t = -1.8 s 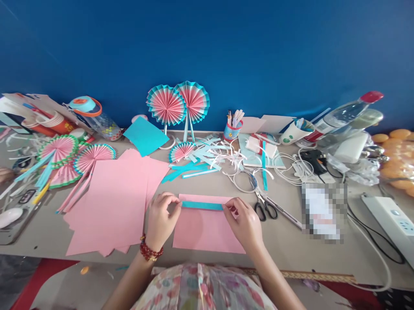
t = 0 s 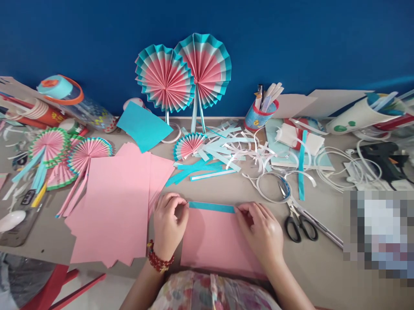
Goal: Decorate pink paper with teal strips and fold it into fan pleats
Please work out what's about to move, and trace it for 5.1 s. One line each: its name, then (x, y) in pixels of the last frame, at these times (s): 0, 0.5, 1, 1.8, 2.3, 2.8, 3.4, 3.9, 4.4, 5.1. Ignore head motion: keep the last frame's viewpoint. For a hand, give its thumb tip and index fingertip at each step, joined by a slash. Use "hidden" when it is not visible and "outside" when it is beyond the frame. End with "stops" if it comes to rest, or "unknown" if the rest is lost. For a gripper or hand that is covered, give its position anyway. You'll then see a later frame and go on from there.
teal paper strip: (212, 207) (212, 206) (212, 206) (212, 206) (211, 206) (211, 206) (216, 207) (219, 208) (216, 213) (211, 226)
left hand: (184, 204)/(185, 206) (184, 204)/(186, 206) (184, 205)/(186, 206) (184, 204)/(185, 206) (184, 205)/(184, 206) (182, 204)/(183, 204) (213, 253)/(213, 215) (213, 251)/(214, 215) (199, 244)/(198, 213) (195, 181)/(194, 182)
right hand: (239, 209)/(241, 214) (238, 209)/(241, 214) (238, 209)/(240, 214) (238, 208)/(240, 214) (238, 208)/(240, 213) (238, 208)/(240, 214) (241, 208)/(240, 214) (247, 210)/(242, 205) (249, 218)/(238, 213) (248, 220)/(239, 216)

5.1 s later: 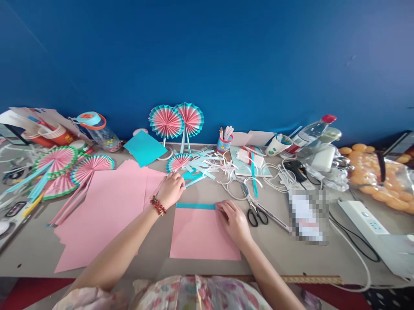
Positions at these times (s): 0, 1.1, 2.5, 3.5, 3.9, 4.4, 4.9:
teal paper strip: (193, 182) (195, 186) (199, 218) (198, 225) (199, 213) (192, 222) (214, 248)
left hand: (183, 187)/(182, 187) (182, 189)/(182, 191) (195, 220)/(195, 226) (195, 221)/(194, 230) (172, 224)/(171, 234) (178, 220)/(180, 227) (183, 221)/(186, 221)
right hand: (221, 210)/(215, 208) (219, 211)/(213, 207) (207, 221)/(202, 222) (207, 221)/(202, 228) (248, 181)/(246, 183) (213, 218)/(210, 201) (204, 222)/(201, 224)

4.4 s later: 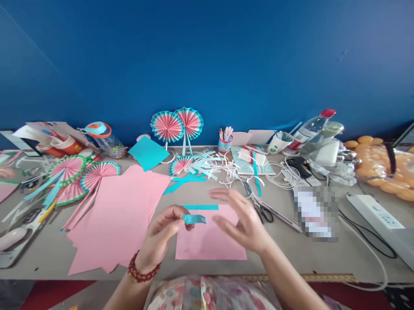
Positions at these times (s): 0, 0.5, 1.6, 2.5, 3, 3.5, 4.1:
teal paper strip: (195, 220) (217, 244) (206, 218) (205, 248) (201, 254) stops
left hand: (182, 218)/(184, 225) (187, 219)/(190, 219) (178, 217)/(176, 222) (179, 245)/(178, 251) (176, 249)/(175, 255) stops
right hand: (215, 215)/(211, 199) (207, 219)/(204, 221) (231, 219)/(229, 230) (231, 247)/(232, 259) (227, 254)/(226, 260) stops

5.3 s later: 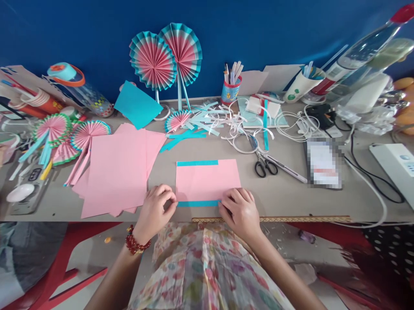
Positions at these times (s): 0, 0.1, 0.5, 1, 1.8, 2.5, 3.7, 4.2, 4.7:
teal paper strip: (198, 203) (198, 203) (198, 204) (198, 204) (197, 204) (199, 203) (205, 204) stops
left hand: (173, 201)/(174, 204) (173, 200)/(174, 204) (173, 200)/(174, 204) (173, 201)/(173, 204) (173, 201)/(173, 204) (192, 191)/(206, 186) (209, 200)/(223, 187) (202, 199)/(214, 185) (204, 203)/(214, 188)

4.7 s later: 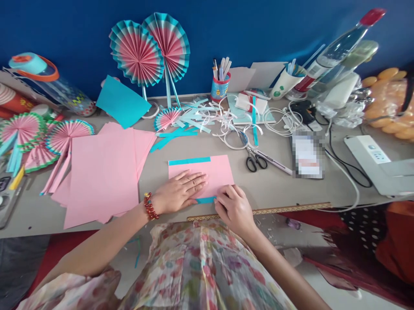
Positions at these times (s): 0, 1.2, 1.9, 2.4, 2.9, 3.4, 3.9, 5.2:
teal paper strip: (190, 161) (190, 161) (190, 161) (190, 161) (184, 150) (185, 144) (188, 120) (188, 120)
teal paper strip: (202, 201) (202, 201) (200, 202) (192, 202) (189, 191) (190, 191) (191, 195) (191, 195)
pink paper sheet: (207, 177) (207, 177) (207, 177) (207, 177) (198, 171) stops
left hand: (199, 201)/(208, 185) (199, 202)/(209, 184) (196, 201)/(208, 182) (171, 215)/(176, 191) (170, 221)/(173, 193) (196, 176)/(194, 151) (169, 133)/(173, 128) (174, 139)/(176, 140)
right hand: (219, 199)/(218, 205) (217, 200)/(217, 206) (216, 211)/(209, 196) (216, 217)/(211, 194) (215, 208)/(210, 184) (209, 180)/(203, 163) (212, 179)/(206, 165) (220, 174)/(210, 171)

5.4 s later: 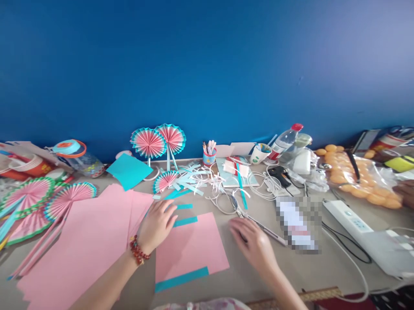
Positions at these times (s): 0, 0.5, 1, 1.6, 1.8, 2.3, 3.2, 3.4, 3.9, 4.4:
white double-sided tape strip: hidden (225, 202) (230, 179) (233, 190) (224, 199) (208, 218) (205, 217) stops
left hand: (174, 215)/(178, 208) (180, 235)/(186, 224) (188, 219)/(193, 209) (214, 183)/(214, 178) (206, 188)/(210, 192) (195, 212)/(192, 216) (193, 218)/(194, 223) stops
right hand: (236, 230)/(228, 224) (235, 209)/(232, 209) (245, 183)/(245, 188) (253, 195)/(251, 198) (243, 206)/(241, 210) (223, 221)/(227, 227) (218, 215)/(217, 217) (217, 214)/(217, 218) (215, 214)/(216, 218) (215, 216)/(216, 221)

